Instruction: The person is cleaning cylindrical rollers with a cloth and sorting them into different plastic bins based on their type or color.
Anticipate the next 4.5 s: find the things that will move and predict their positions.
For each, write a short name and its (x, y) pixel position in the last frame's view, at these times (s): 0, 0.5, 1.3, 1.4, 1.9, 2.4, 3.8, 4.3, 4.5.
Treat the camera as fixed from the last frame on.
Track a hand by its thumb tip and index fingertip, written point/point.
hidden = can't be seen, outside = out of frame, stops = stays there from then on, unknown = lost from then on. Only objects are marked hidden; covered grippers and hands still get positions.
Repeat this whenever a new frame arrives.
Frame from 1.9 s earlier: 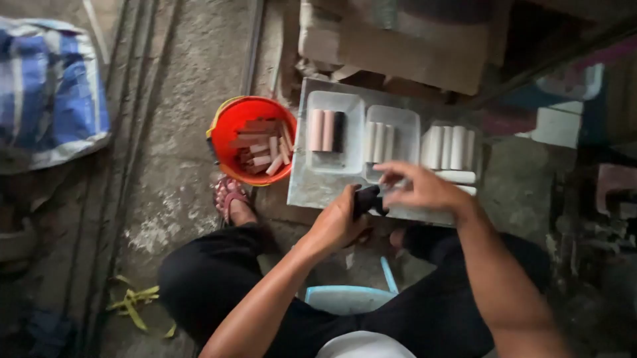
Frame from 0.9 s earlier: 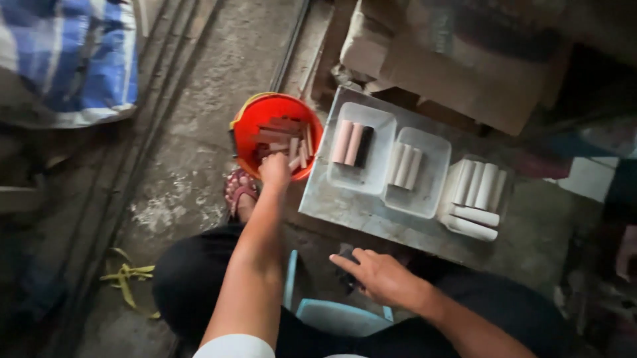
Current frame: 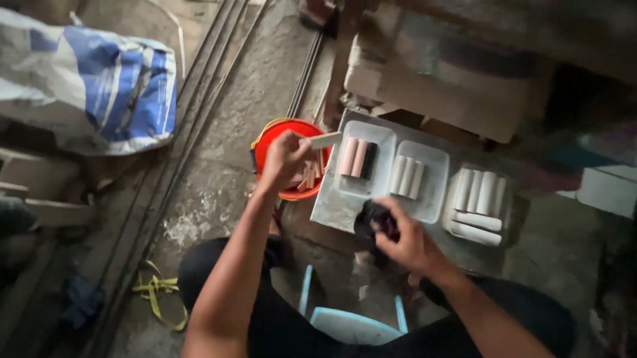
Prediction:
dark cleaning cloth: (374, 225) (423, 218) (386, 212) (385, 211) (378, 213) (358, 242) (359, 239) (379, 217) (362, 246)
white roller: (323, 140) (393, 225) (363, 221) (364, 222) (360, 228) (356, 216) (358, 218) (363, 231) (363, 218)
left hand: (312, 143)/(308, 142) (378, 218)/(387, 223) (335, 189)/(383, 182) (333, 189)/(383, 185) (326, 196)/(382, 190) (323, 200)/(357, 183) (315, 199)/(364, 186) (335, 211)/(366, 189) (332, 205)/(366, 183)
right hand: (375, 236)/(374, 198) (408, 210)/(416, 190) (386, 216)/(392, 189) (392, 216)/(389, 193) (376, 220)/(380, 196) (348, 246)/(348, 224) (352, 245)/(355, 221) (373, 221)/(383, 198) (348, 260)/(354, 229)

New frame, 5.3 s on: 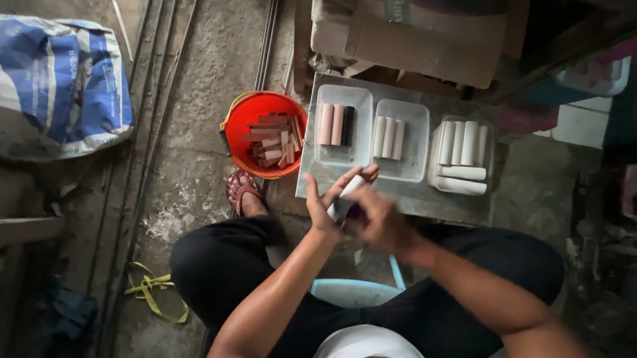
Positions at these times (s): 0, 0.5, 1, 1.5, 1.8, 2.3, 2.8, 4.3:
dark cleaning cloth: (351, 212) (367, 191) (355, 224) (377, 226) (382, 228) (368, 229) (373, 225) (365, 211)
white roller: (345, 197) (343, 202) (346, 197) (365, 181) (377, 173) (378, 173) (405, 140) (398, 139)
left hand: (308, 172)/(362, 165) (307, 176)/(364, 173) (306, 172)/(361, 162) (364, 183)/(383, 191) (386, 202)/(388, 196) (378, 197)/(378, 204) (382, 192)/(386, 191) (341, 178)/(353, 171)
right hand: (335, 221)/(340, 196) (359, 204)/(366, 173) (358, 201)/(345, 183) (365, 189)/(372, 177) (371, 175)/(380, 183) (380, 203)/(374, 149) (408, 166)/(408, 118) (358, 245)/(347, 183)

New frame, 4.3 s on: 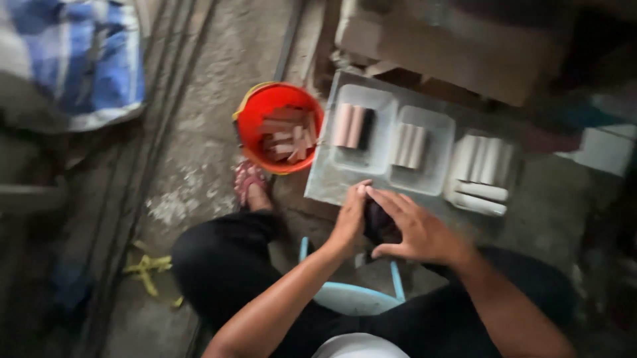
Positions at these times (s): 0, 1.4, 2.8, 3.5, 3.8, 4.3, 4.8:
dark cleaning cloth: (379, 223) (370, 260) (379, 235) (379, 240) (397, 203) (380, 212) (376, 206)
white roller: hidden (262, 121) (374, 187) (357, 180) (365, 196) (360, 206) (357, 208)
left hand: (358, 185)/(370, 179) (279, 123)/(269, 125) (361, 217)/(359, 143) (313, 163)/(361, 140) (323, 169)/(379, 152) (331, 174)/(371, 156) (343, 175)/(375, 155)
right hand: (369, 258)/(364, 191) (359, 265)/(356, 242) (374, 203)/(366, 197) (369, 219)/(370, 221) (401, 191)/(405, 177) (366, 214)/(368, 196) (359, 228)/(357, 203)

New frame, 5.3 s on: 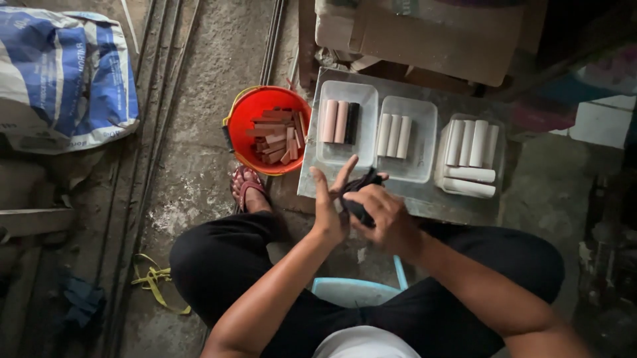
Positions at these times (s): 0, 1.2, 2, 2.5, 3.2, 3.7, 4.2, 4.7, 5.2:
dark cleaning cloth: (360, 197) (353, 188) (353, 195) (380, 177) (397, 194) (349, 219) (368, 191) (382, 232) (379, 208)
white roller: (340, 203) (337, 193) (343, 196) (351, 191) (366, 188) (337, 224) (351, 211) (365, 195) (410, 152)
left hand: (310, 171)/(356, 153) (299, 168)/(354, 158) (312, 170)/(353, 159) (308, 171)/(355, 161) (324, 168)/(356, 170) (336, 170)/(365, 163) (346, 183)/(366, 180) (356, 188)/(361, 168) (380, 217)/(376, 210)
right hand: (343, 217)/(342, 194) (348, 217)/(348, 190) (348, 216)/(347, 192) (373, 193)/(375, 171) (379, 184)/(386, 172) (342, 239)/(340, 221) (366, 199)/(351, 192) (366, 197)/(368, 196) (411, 152)/(411, 156)

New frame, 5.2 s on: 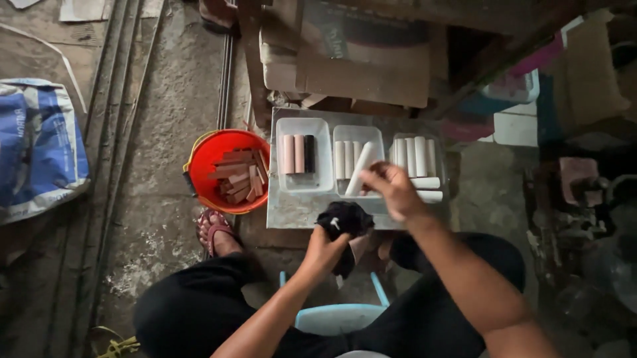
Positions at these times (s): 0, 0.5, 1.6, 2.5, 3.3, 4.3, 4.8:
dark cleaning cloth: (344, 227) (367, 251) (339, 230) (321, 264) (332, 271) (321, 271) (346, 199)
white roller: (360, 170) (350, 160) (345, 155) stops
white roller: hidden hidden hidden hidden hidden (228, 147) (278, 166)
left hand: (346, 235)/(341, 229) (372, 267)/(363, 247) (343, 231)/(338, 218) outside/(450, 333) (229, 179)/(226, 180) (216, 138)/(213, 142) (281, 159)/(278, 132)
right hand: (361, 170)/(363, 173) (352, 163)/(355, 141) (343, 256)/(323, 194) (336, 279)/(311, 250) (344, 268)/(335, 270) (336, 282)/(319, 265) (350, 228)/(346, 173)

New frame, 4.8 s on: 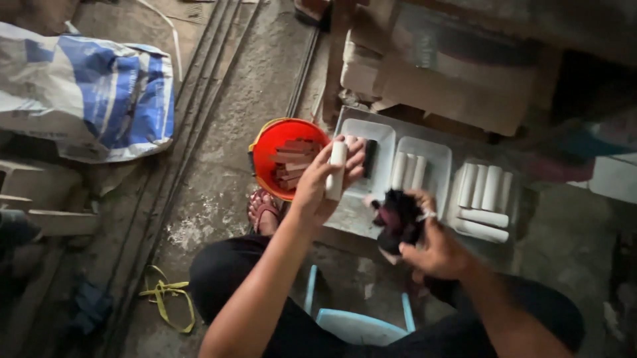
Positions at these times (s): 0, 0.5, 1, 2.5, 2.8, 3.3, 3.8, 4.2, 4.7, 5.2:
dark cleaning cloth: (398, 219) (373, 198) (374, 190) (363, 228) (383, 201) (368, 194) (357, 225) (380, 192) (384, 189) (381, 195)
white roller: (336, 170) (352, 197) (366, 220) (358, 186) (373, 200) (369, 194) (364, 187) (365, 196) (365, 208) (371, 214)
left hand: (342, 164)/(344, 136) (327, 171)/(368, 165) (332, 184)/(371, 182) (345, 173)/(360, 163) (368, 190)/(376, 178) (362, 182)/(369, 172) (325, 167)/(369, 162) (357, 181)/(381, 183) (364, 185)/(369, 168) (366, 185)/(373, 170)
right hand: (396, 249)/(404, 192) (361, 218)/(366, 183) (358, 199)/(370, 182) (354, 233)/(359, 213) (378, 208)/(387, 188) (379, 204)/(374, 166) (353, 246)/(361, 208) (379, 193)/(390, 167) (389, 194)/(396, 165) (379, 195)/(387, 171)

